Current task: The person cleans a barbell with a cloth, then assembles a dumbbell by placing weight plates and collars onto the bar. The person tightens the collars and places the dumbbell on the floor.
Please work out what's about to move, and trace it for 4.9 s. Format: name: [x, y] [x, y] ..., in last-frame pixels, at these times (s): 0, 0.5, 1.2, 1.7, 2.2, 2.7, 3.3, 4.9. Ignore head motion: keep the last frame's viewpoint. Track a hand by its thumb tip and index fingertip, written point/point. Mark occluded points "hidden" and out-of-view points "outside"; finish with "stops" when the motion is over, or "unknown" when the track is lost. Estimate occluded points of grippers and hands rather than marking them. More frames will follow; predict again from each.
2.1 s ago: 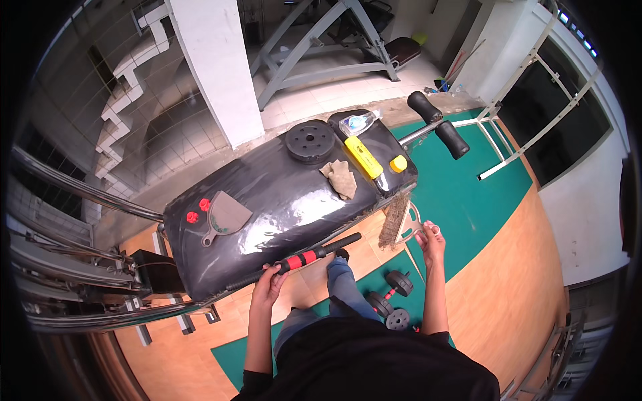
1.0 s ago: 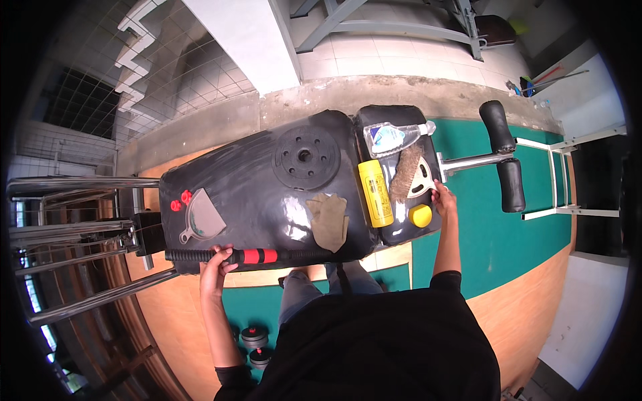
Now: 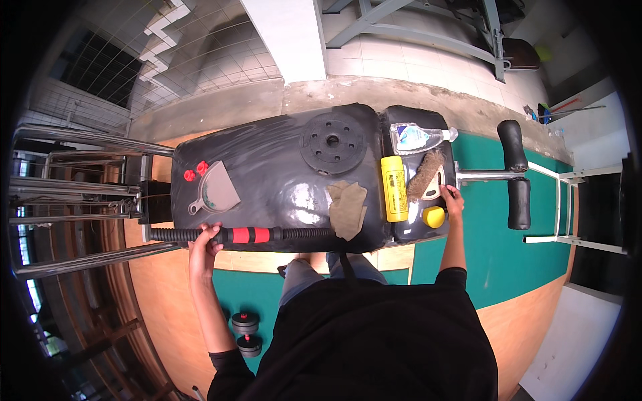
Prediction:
black dumbbell bar with red grip: [251, 235] [252, 225] [248, 210] [277, 173] [296, 178] [290, 183] [288, 184] [248, 184]
clear spray bottle: [418, 137] [418, 137] [418, 137] [418, 137] [418, 137] [413, 139] [397, 126] [277, 230]
left hand: [214, 227]/[207, 226] [210, 211]/[214, 212] [254, 213]/[259, 210] [287, 186]/[288, 188] [303, 195]/[289, 187] [299, 200]/[280, 192] [297, 202]/[280, 194] [243, 205]/[244, 201]
right hand: [441, 187]/[445, 185] [345, 190]/[346, 183] [264, 235]/[270, 232] [284, 234]/[293, 220] [355, 210]/[358, 206] [430, 122]/[449, 144] [418, 95]/[418, 100] [269, 181]/[278, 183]

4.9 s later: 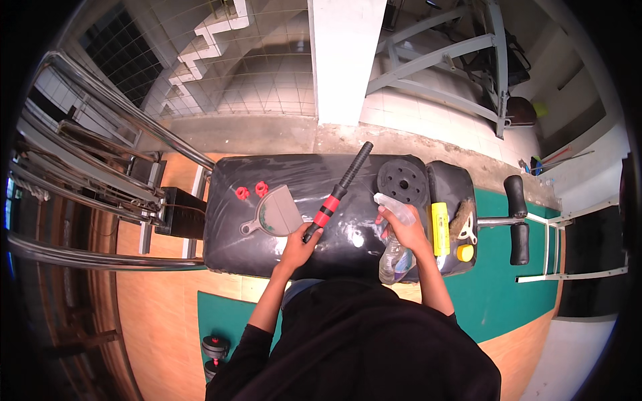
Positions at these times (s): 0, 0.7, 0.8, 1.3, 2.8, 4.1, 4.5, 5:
black dumbbell bar with red grip: [326, 211] [329, 205] [329, 203] [324, 158] [310, 138] [324, 221] [318, 232] [318, 228]
clear spray bottle: [396, 251] [396, 248] [395, 248] [388, 252] [389, 253] [450, 185] [435, 189] [439, 189]
left hand: [320, 230]/[316, 227] [327, 226]/[320, 220] [326, 225]/[320, 219] [324, 181]/[331, 177] [328, 163]/[322, 158] [338, 241]/[332, 237] [335, 247]/[326, 238] [326, 246]/[318, 240]
right hand: [379, 209]/[377, 213] [375, 211]/[375, 215] [372, 216]/[373, 220] [360, 230]/[368, 235] [359, 224]/[368, 230] [481, 168]/[478, 179] [454, 174]/[462, 186] [455, 177]/[466, 189]

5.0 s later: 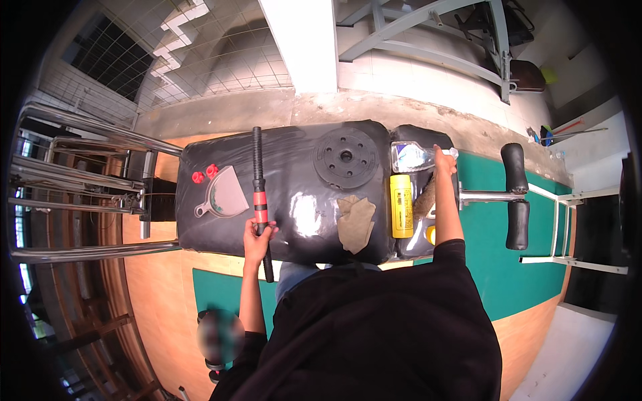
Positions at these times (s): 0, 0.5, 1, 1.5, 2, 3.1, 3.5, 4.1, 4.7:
black dumbbell bar with red grip: [261, 208] [274, 228] [270, 235] [263, 234] [271, 227] [292, 257] [292, 263] [287, 220] [290, 211]
beige cleaning cloth: [355, 223] [350, 209] [261, 221] [283, 178] [266, 211] [309, 213] [368, 189] [277, 244] [288, 215]
left hand: [270, 225]/[263, 219] [268, 232]/[267, 237] [257, 233]/[269, 248] [251, 232]/[262, 249] [261, 227]/[271, 242] [280, 256]/[291, 273] [277, 264]/[284, 276] [256, 232]/[290, 238] [278, 216]/[301, 232]
right hand: [432, 145]/[448, 158] [347, 225]/[347, 206] [274, 235]/[263, 234] [299, 170]/[292, 161] [274, 217]/[268, 206] [338, 184]/[315, 185] [397, 162]/[382, 156] [288, 255]/[278, 246] [307, 195]/[293, 182]

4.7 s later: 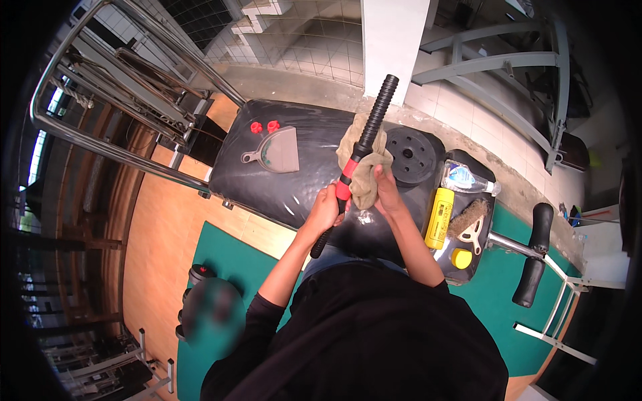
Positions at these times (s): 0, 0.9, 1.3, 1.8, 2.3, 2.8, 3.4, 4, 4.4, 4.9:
black dumbbell bar with red grip: [346, 179] [360, 202] [354, 200] [361, 199] [357, 201] [328, 196] [326, 213] [343, 227] [324, 220] [341, 209]
beige cleaning cloth: [365, 162] [363, 198] [340, 188] [384, 197] [356, 198] [373, 205] [383, 213] [406, 174] [464, 151] [404, 162]
left hand: [333, 179]/[348, 203] [295, 140]/[291, 165] [289, 146]/[291, 173] [281, 158]/[281, 182] [278, 156]/[276, 180] [240, 148]/[244, 152] [344, 217]/[336, 213] [365, 232]/[360, 232] [344, 221]/[340, 225] [358, 208]/[346, 209]
right hand: [375, 163]/[362, 151] [355, 218]/[362, 190] [321, 205]/[336, 175] [375, 213]/[383, 196] [345, 214]/[354, 189] [369, 219]/[371, 199] [389, 230]/[385, 211] [399, 185]/[386, 177] [460, 144]/[468, 134] [395, 173]/[396, 154]

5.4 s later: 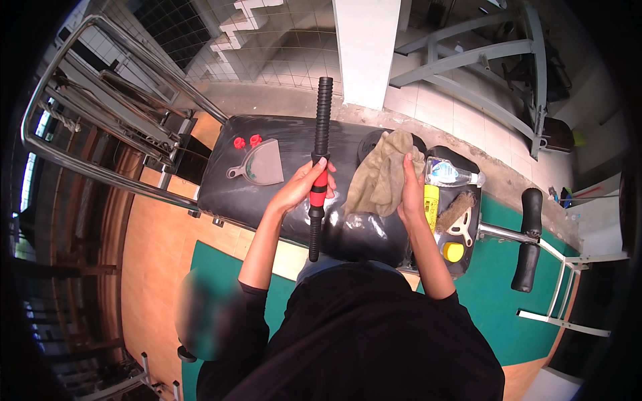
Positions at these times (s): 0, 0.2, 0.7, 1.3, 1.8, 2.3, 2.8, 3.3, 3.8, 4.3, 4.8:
black dumbbell bar with red grip: [319, 188] [342, 187] [330, 167] [343, 179] [341, 199] [358, 183] [312, 174] [322, 190] [278, 177] [305, 177] [327, 198]
beige cleaning cloth: [383, 173] [352, 157] [338, 202] [357, 185] [354, 186] [358, 191] [389, 188] [324, 190] [362, 205] [353, 169] [341, 180]
left hand: [322, 158]/[334, 170] [342, 156]/[352, 153] [310, 137]/[331, 137] [336, 143]/[346, 145] [294, 116]/[305, 136] [285, 121]/[299, 139] [220, 115]/[236, 133] [247, 126]/[257, 152] [177, 133]/[190, 157] [197, 143]/[214, 168] [307, 99]/[304, 131]
right hand: [409, 153]/[396, 150] [340, 171]/[347, 146] [344, 218]/[340, 192] [343, 210]/[350, 181] [344, 197]/[347, 181] [345, 198]/[332, 188] [392, 185]/[393, 171] [318, 212]/[323, 174] [355, 215]/[362, 194] [350, 172]/[354, 163] [340, 191]/[338, 190]

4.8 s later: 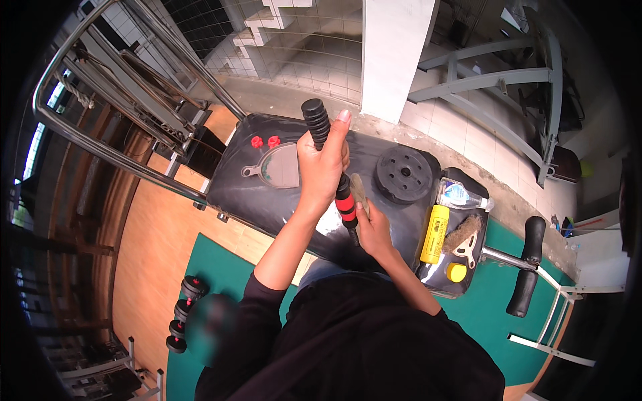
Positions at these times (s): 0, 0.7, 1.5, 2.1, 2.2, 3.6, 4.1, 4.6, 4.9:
black dumbbell bar with red grip: [347, 211] [374, 208] [391, 199] [343, 167] [347, 170] [371, 213] [360, 224] [374, 195] [377, 180]
beige cleaning cloth: [359, 193] [394, 186] [437, 170] [401, 199] [397, 195] [419, 182] [441, 181] [396, 187] [369, 199]
left hand: [344, 113]/[337, 144] [369, 196]/[360, 178] [368, 228]/[355, 221] [333, 197]/[334, 214] [332, 197]/[336, 216] [346, 237]/[330, 233] [335, 241]/[320, 240] [357, 220]/[360, 238] [359, 205]/[364, 219]
right hand: [358, 204]/[355, 202] [379, 199]/[388, 180] [414, 173]/[418, 164] [431, 177]/[407, 171] [435, 174]/[409, 167] [415, 197]/[411, 184] [449, 175]/[451, 169] [422, 175]/[398, 166] [380, 189]/[374, 178]

